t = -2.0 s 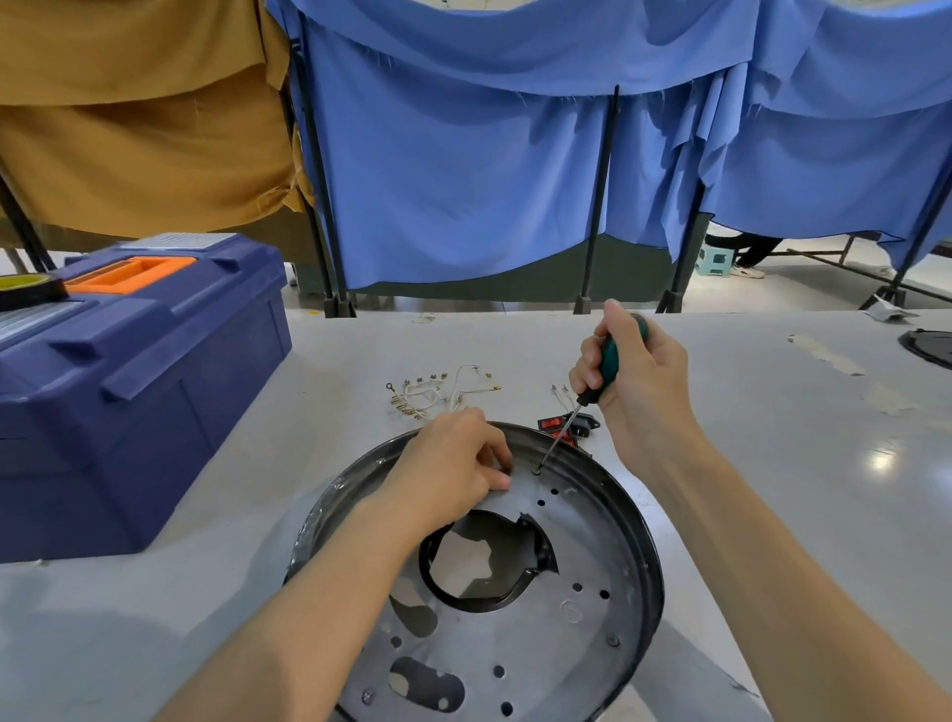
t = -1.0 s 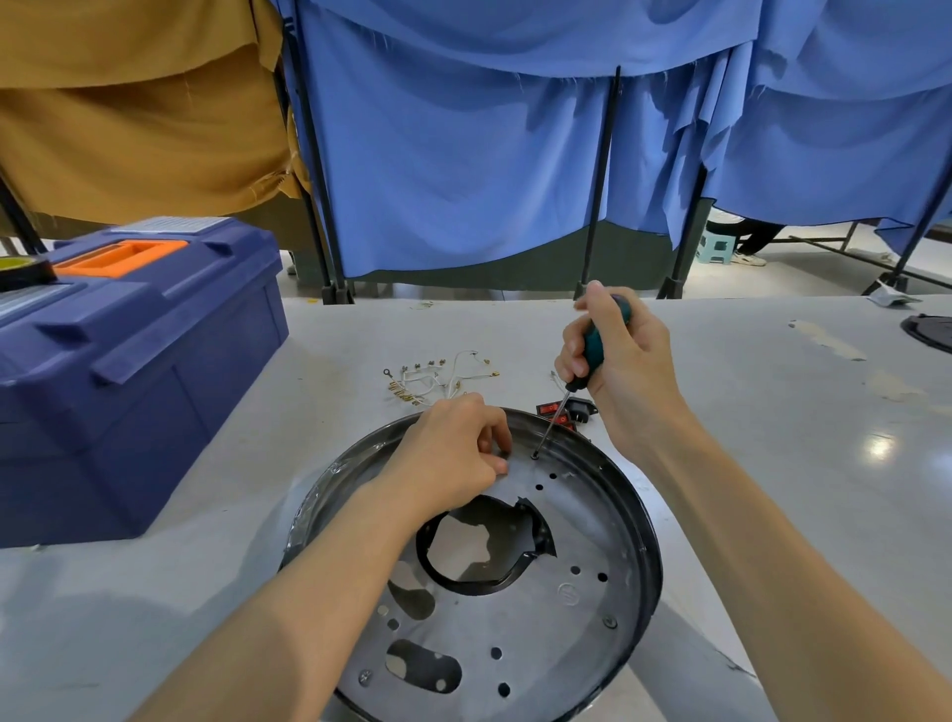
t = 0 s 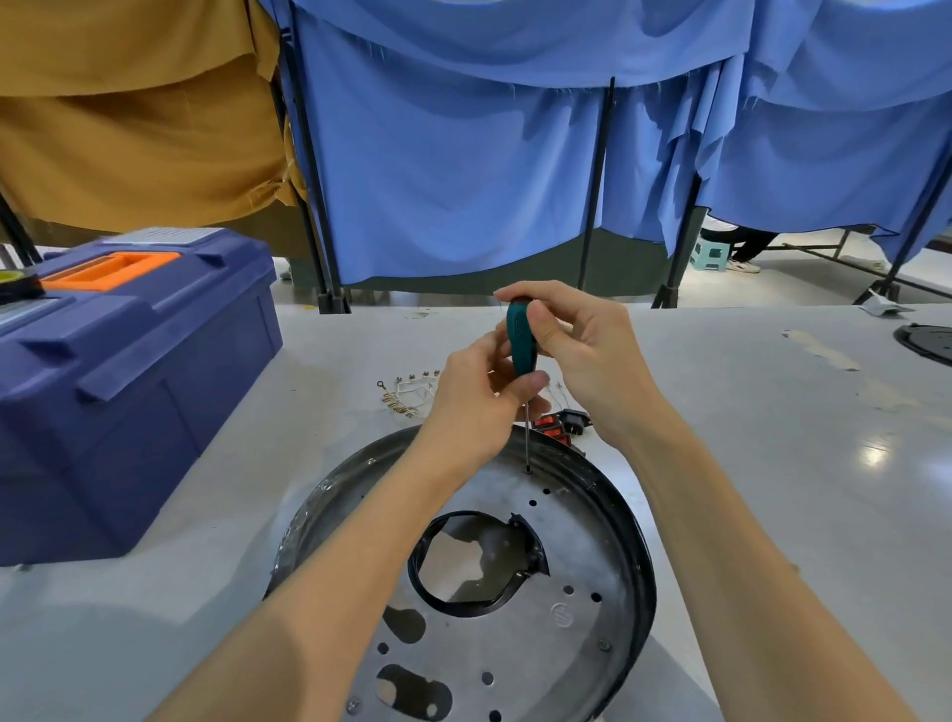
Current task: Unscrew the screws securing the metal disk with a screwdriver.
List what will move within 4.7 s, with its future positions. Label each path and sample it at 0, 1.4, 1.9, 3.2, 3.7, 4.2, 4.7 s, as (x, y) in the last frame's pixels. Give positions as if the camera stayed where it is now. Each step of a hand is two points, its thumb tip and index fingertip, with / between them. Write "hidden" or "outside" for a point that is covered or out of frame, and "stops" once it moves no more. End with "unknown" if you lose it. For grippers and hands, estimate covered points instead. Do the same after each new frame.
left hand: (540, 374)/(537, 335) (557, 380)/(540, 378) (550, 372)/(540, 371) (533, 365)/(541, 378) (542, 374)/(538, 387) (545, 367)/(541, 359) (549, 373)/(546, 379)
right hand: (529, 306)/(497, 298) (529, 332)/(518, 291) (521, 333)/(505, 289) (526, 324)/(512, 286) (544, 323)/(515, 297) (499, 331)/(507, 301) (513, 324)/(506, 299)

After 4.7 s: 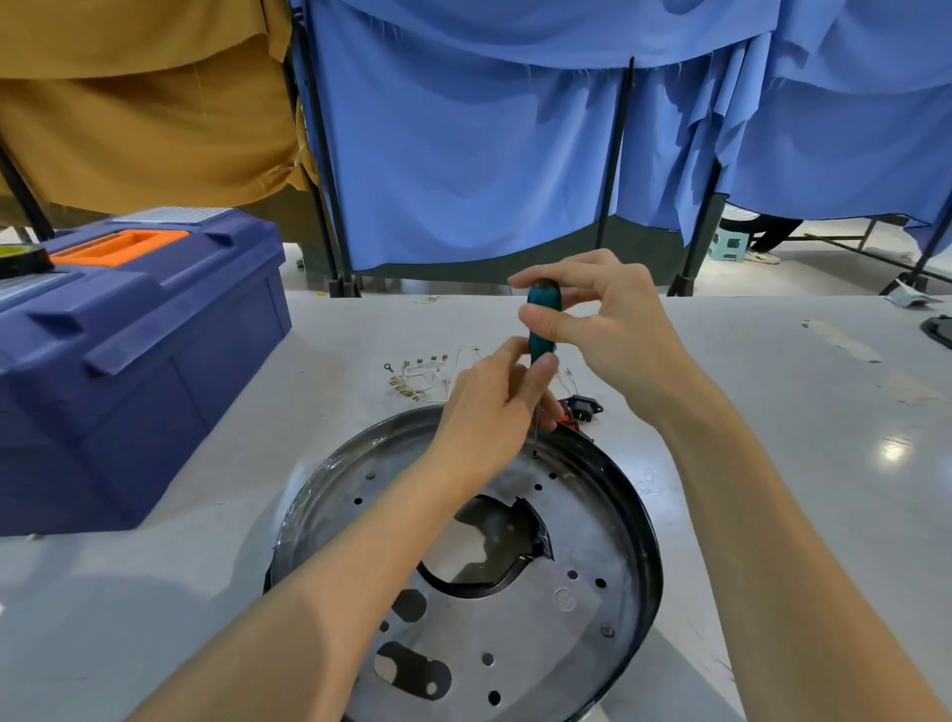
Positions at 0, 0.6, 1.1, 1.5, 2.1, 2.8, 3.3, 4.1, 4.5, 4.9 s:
right hand: (521, 304)/(514, 277) (556, 305)/(530, 273) (520, 308)/(512, 285) (513, 314)/(511, 292) (552, 310)/(525, 275) (529, 311)/(521, 271) (555, 316)/(528, 277) (555, 318)/(526, 283) (558, 311)/(532, 282) (555, 318)/(530, 284)

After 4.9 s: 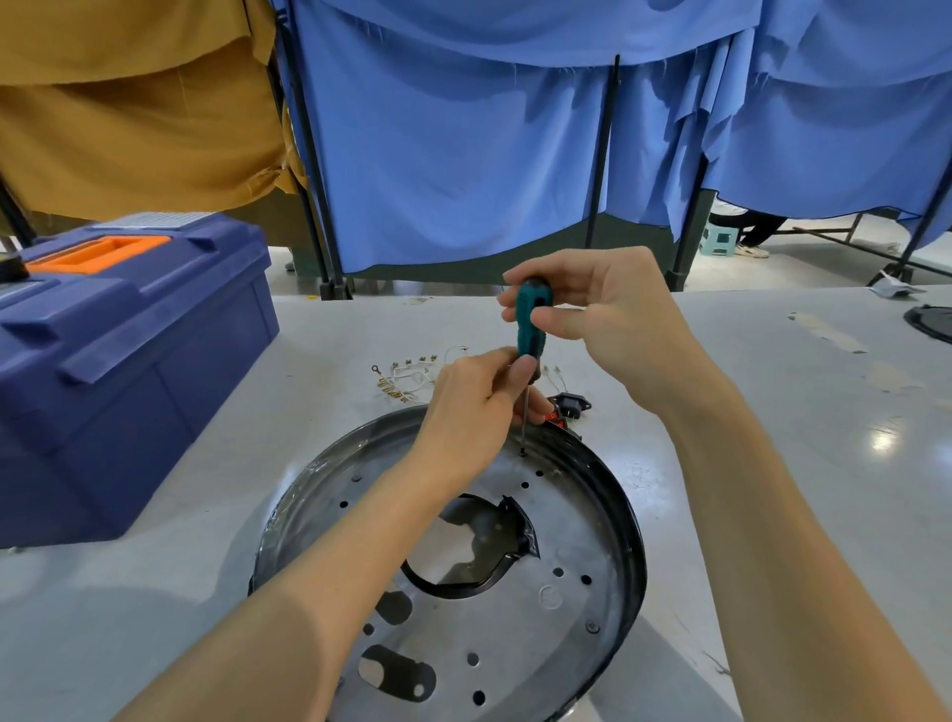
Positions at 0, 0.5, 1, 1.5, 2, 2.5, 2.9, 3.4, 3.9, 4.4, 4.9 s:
left hand: (526, 355)/(539, 362) (539, 361)/(533, 369) (549, 361)/(527, 372) (553, 359)/(524, 372) (534, 349)/(538, 355) (534, 352)/(534, 364) (532, 349)/(532, 360) (546, 357)/(531, 370) (553, 360)/(522, 370) (540, 350)/(530, 355) (533, 354)/(534, 358)
right hand: (536, 316)/(510, 283) (513, 306)/(497, 287) (500, 307)/(492, 289) (500, 312)/(494, 282) (524, 314)/(503, 270) (528, 311)/(502, 279) (524, 310)/(506, 279) (512, 306)/(495, 284) (500, 316)/(492, 282) (514, 311)/(496, 275) (527, 306)/(500, 279)

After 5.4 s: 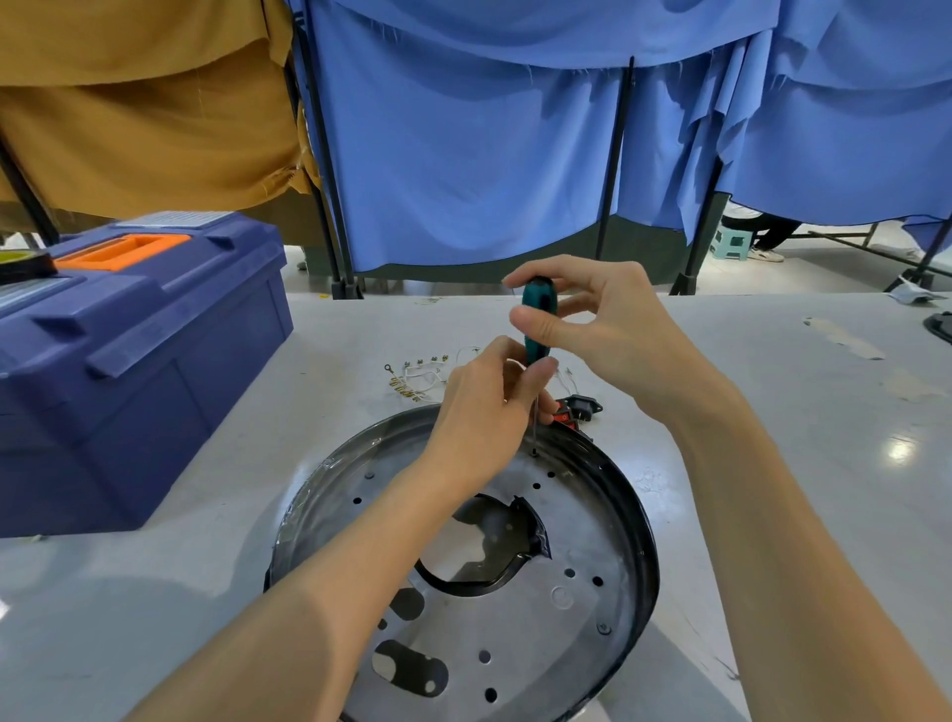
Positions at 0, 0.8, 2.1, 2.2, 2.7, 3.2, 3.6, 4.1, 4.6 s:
left hand: (552, 355)/(545, 367) (548, 363)/(545, 367) (560, 370)/(545, 358) (540, 367)/(554, 360) (550, 369)/(542, 366) (567, 373)/(547, 345) (557, 368)/(543, 369) (534, 360)/(549, 363) (564, 374)/(538, 369)
right hand: (514, 309)/(506, 285) (527, 301)/(516, 285) (520, 314)/(516, 270) (537, 313)/(524, 273) (521, 315)/(509, 279) (508, 313)/(502, 277) (516, 311)/(512, 281) (547, 310)/(524, 277) (513, 312)/(505, 284)

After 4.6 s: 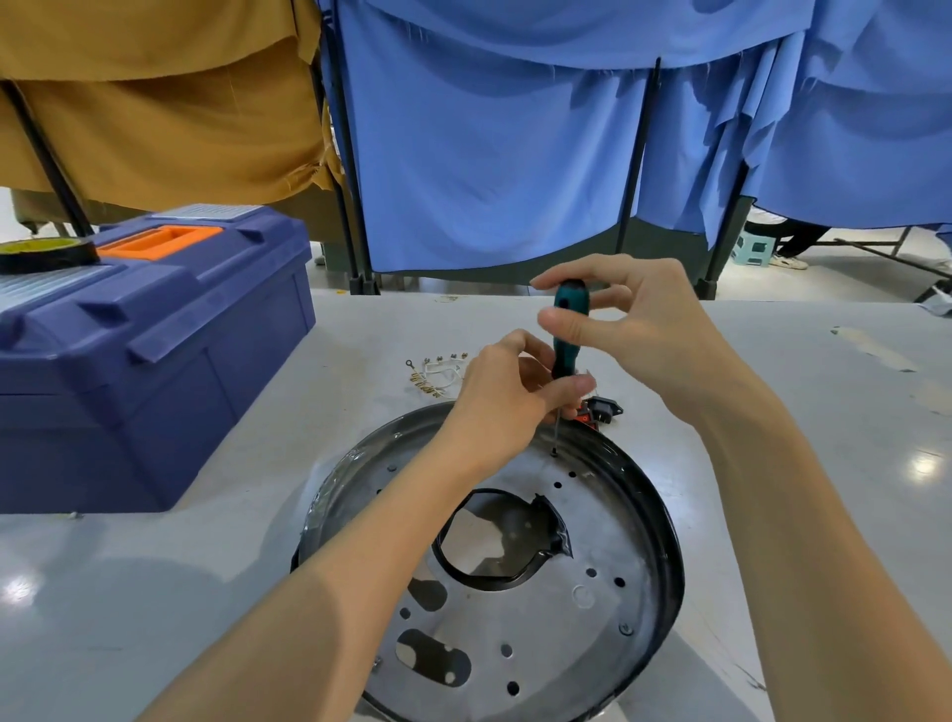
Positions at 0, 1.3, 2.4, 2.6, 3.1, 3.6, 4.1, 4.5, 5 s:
teal-handled screwdriver: (565, 348) (572, 344) (570, 349) (576, 345) (571, 344) (581, 339) (627, 330) (602, 399) (630, 423)
left hand: (590, 374)/(563, 368) (570, 358)/(576, 356) (586, 368)/(579, 362) (563, 364)/(582, 372) (572, 367)/(579, 374) (584, 381)/(576, 363) (554, 442)/(558, 432) (550, 456)/(551, 439) (552, 458)/(542, 446)
right hand: (543, 310)/(535, 283) (575, 314)/(559, 280) (554, 320)/(547, 278) (581, 315)/(558, 292) (587, 308)/(558, 284) (589, 297)/(574, 268) (574, 349)/(576, 327) (566, 426)/(578, 424) (561, 429)/(586, 433)

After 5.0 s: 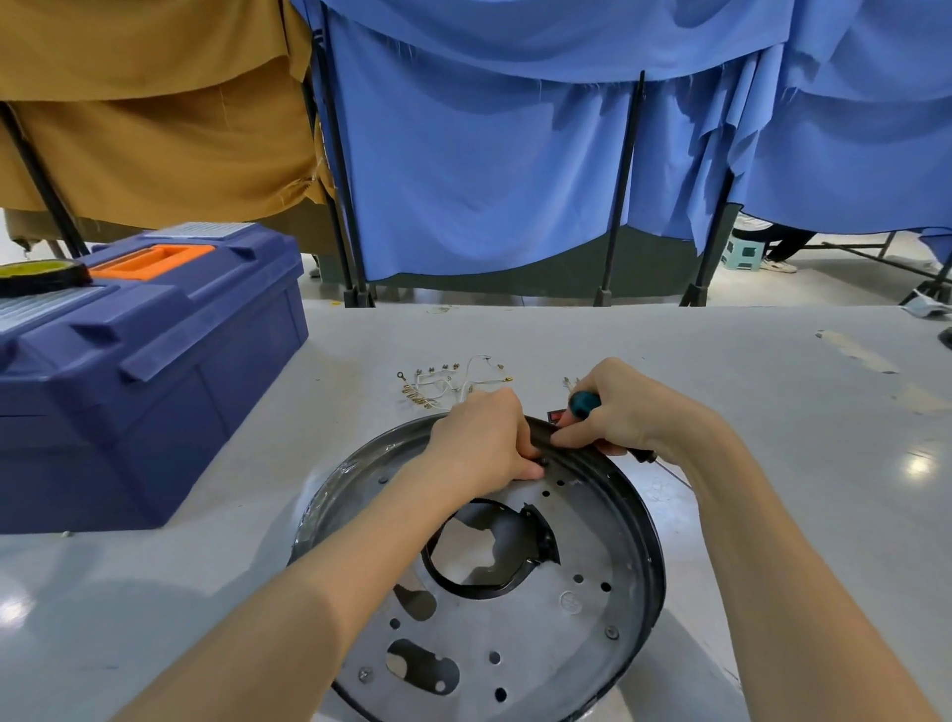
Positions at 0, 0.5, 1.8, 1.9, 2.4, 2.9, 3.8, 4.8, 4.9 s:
teal-handled screwdriver: (616, 430) (642, 330) (571, 364) (567, 364) (555, 364) stops
right hand: (549, 437)/(574, 440) (659, 247)/(642, 300) (554, 289)/(588, 302) (539, 299)/(574, 303) (529, 332)/(534, 293) (566, 321)/(548, 288) (529, 315)/(538, 291) (560, 321)/(545, 282) (534, 313)/(535, 291)

